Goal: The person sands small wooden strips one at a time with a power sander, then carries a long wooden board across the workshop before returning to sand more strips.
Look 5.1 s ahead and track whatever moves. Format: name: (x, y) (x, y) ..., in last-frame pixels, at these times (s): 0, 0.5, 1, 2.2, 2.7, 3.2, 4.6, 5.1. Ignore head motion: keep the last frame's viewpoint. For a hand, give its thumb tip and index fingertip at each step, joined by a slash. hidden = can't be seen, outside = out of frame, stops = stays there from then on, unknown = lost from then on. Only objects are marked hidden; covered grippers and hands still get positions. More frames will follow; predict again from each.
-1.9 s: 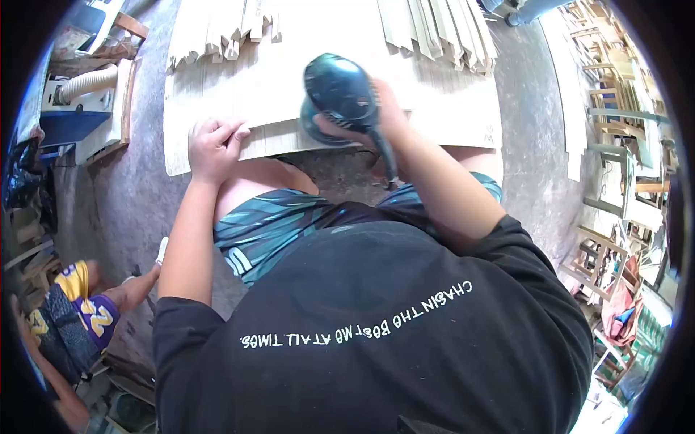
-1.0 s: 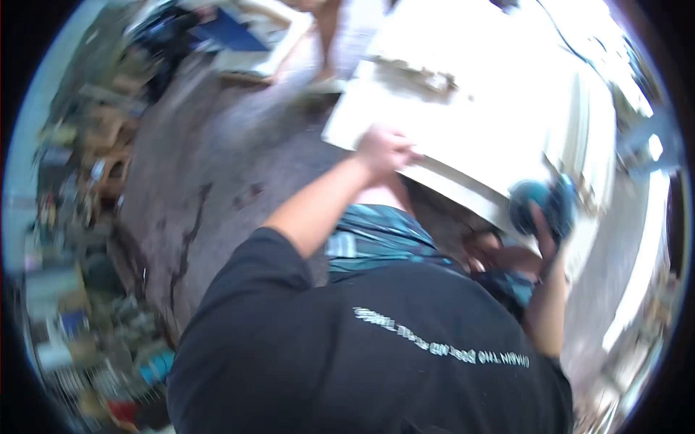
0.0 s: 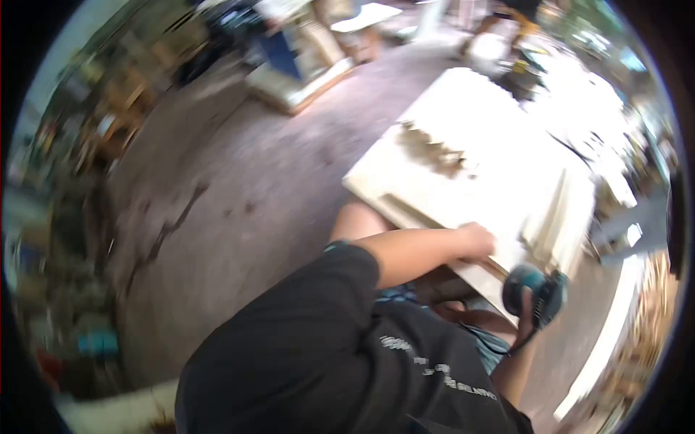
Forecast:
teal power sander: (534, 295) (545, 306) (531, 287) (508, 251) (455, 212) (506, 254) (476, 228) (513, 260)
curved wooden strip: (445, 229) (444, 193) (434, 202) (444, 228) (472, 252) (448, 229) (433, 218) (450, 232)
left hand: (479, 258)/(478, 256) (428, 160)/(398, 119) (418, 173)/(406, 174) (412, 204)/(408, 194) stops
right hand: (525, 290)/(551, 277) (534, 305)/(550, 298) (516, 288)/(536, 276) (494, 250)/(509, 243) (443, 225)/(467, 203) (487, 255)/(510, 240) (459, 233)/(474, 218) (498, 259)/(514, 249)

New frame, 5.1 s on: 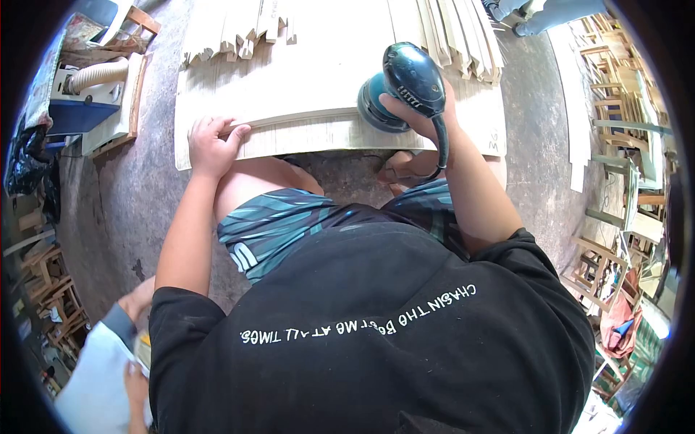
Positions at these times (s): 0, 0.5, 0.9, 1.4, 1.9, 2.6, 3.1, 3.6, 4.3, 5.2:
teal power sander: (403, 89) (295, 91) (322, 89) (407, 84) (339, 94) (278, 100) (280, 101) (351, 95) (399, 96) (341, 105)
curved wooden strip: (311, 113) (263, 123) (280, 118) (310, 113) (294, 121) (376, 117) (381, 114) (300, 113) (310, 123) (289, 126)
right hand: (381, 102)/(397, 75) (288, 116)/(293, 82) (307, 108)/(311, 76) (386, 99)/(398, 74) (320, 120)/(328, 87) (268, 125)/(271, 92) (269, 128)/(271, 96) (329, 122)/(339, 84) (375, 115)/(388, 83) (323, 133)/(334, 83)

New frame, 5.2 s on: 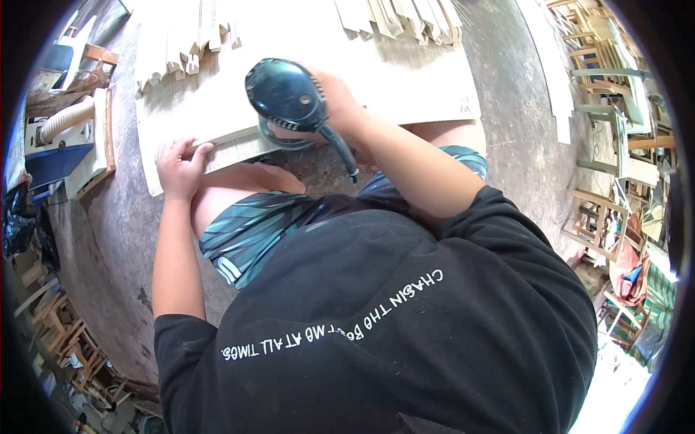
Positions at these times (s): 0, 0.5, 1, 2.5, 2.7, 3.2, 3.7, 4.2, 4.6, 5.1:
teal power sander: (286, 100) (378, 83) (407, 95) (250, 105) (235, 111) (378, 75) (421, 73) (341, 74) (227, 104) (264, 94)
curved wooden strip: (248, 130) (261, 124) (275, 118) (333, 104) (322, 105) (276, 112) (269, 113) (257, 119) (323, 102) (236, 128)
right hand: (272, 132)/(275, 78) (355, 103)/(366, 71) (386, 108)/(399, 78) (248, 136)/(244, 87) (233, 138)/(230, 91) (351, 92)/(369, 60) (398, 81)/(415, 53) (318, 94)/(332, 60) (224, 138)/(221, 85) (257, 124)/(257, 72)

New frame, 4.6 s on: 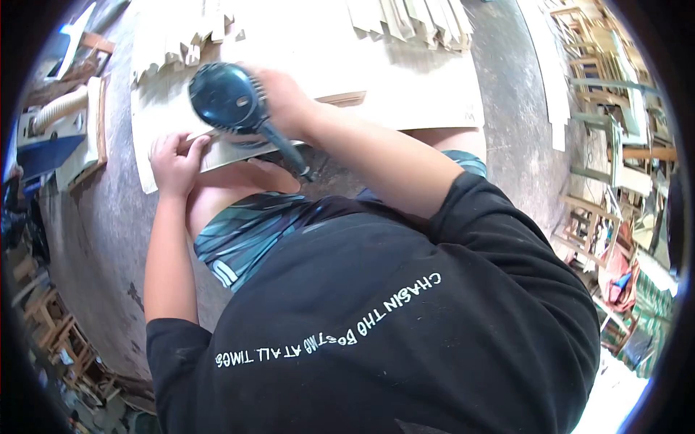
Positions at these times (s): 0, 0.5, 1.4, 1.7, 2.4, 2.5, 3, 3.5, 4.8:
teal power sander: (229, 101) (270, 93) (465, 101) (449, 101) (450, 102) (450, 103) (458, 110) (453, 111) (465, 114)
curved wooden strip: (326, 101) (235, 125) (273, 107) (257, 115) (265, 116) (269, 113) (299, 106) (272, 125) (261, 109)
left hand: (204, 139)/(189, 138) (204, 139)/(187, 137) (209, 150)/(196, 142) (129, 158)/(123, 154) (186, 164)/(179, 161) (190, 162)/(180, 159) (217, 140)/(217, 131) (199, 166)/(191, 160) (240, 118)/(229, 109)
right hand: (225, 138)/(223, 81) (261, 124)/(263, 68) (446, 98)/(467, 76) (430, 99)/(449, 71) (430, 103)/(449, 70) (425, 106)/(447, 78) (436, 112)/(460, 83) (434, 112)/(453, 79) (447, 110)/(469, 85)

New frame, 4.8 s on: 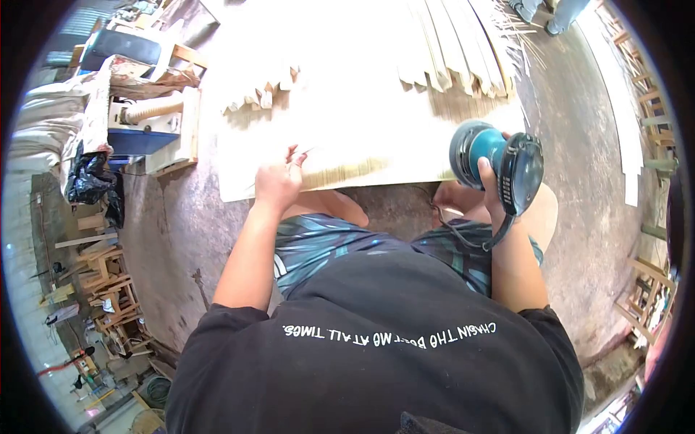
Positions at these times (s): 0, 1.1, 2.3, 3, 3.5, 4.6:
teal power sander: (497, 165) (501, 163) (502, 167) (500, 169) (500, 160) (509, 158)
curved wooden strip: (324, 150) (247, 52) (296, 35) (248, 54) (260, 45) hidden
left hand: (303, 157)/(295, 148) (246, 35)/(256, 37) (303, 31)/(295, 9) (247, 26)/(251, 38) (264, 23)/(250, 24) (445, 12)/(422, 15)

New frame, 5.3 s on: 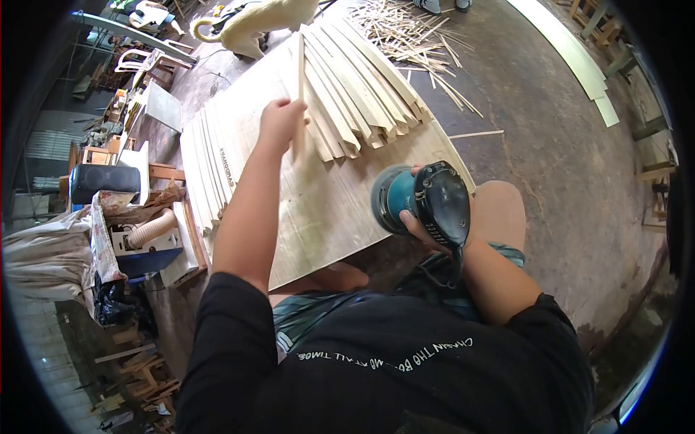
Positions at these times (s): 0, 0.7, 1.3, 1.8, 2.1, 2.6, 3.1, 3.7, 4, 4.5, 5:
teal power sander: (424, 203) (406, 226) (389, 227) (395, 225) (397, 224) (396, 226) (372, 193) (366, 205) (373, 203) (369, 195) (366, 194)
curved wooden strip: (299, 100) (289, 241) (286, 253) (277, 261) (279, 260) (286, 246) (290, 229) (290, 243) stops
left hand: (304, 104)/(298, 102) (265, 275)/(257, 271) (270, 278)/(263, 279) (269, 278)/(262, 280) (279, 280)/(269, 270) (272, 265)/(269, 257) (269, 257)/(262, 251) stops
right hand: (404, 218)/(415, 178) (390, 230)/(403, 189) (374, 231)/(388, 191) (381, 228)/(394, 189) (383, 227)/(394, 188) (379, 232)/(395, 188) (359, 201)/(358, 168) (354, 214)/(352, 177) (359, 214)/(365, 180) (356, 209)/(358, 173) (353, 208)/(354, 176)

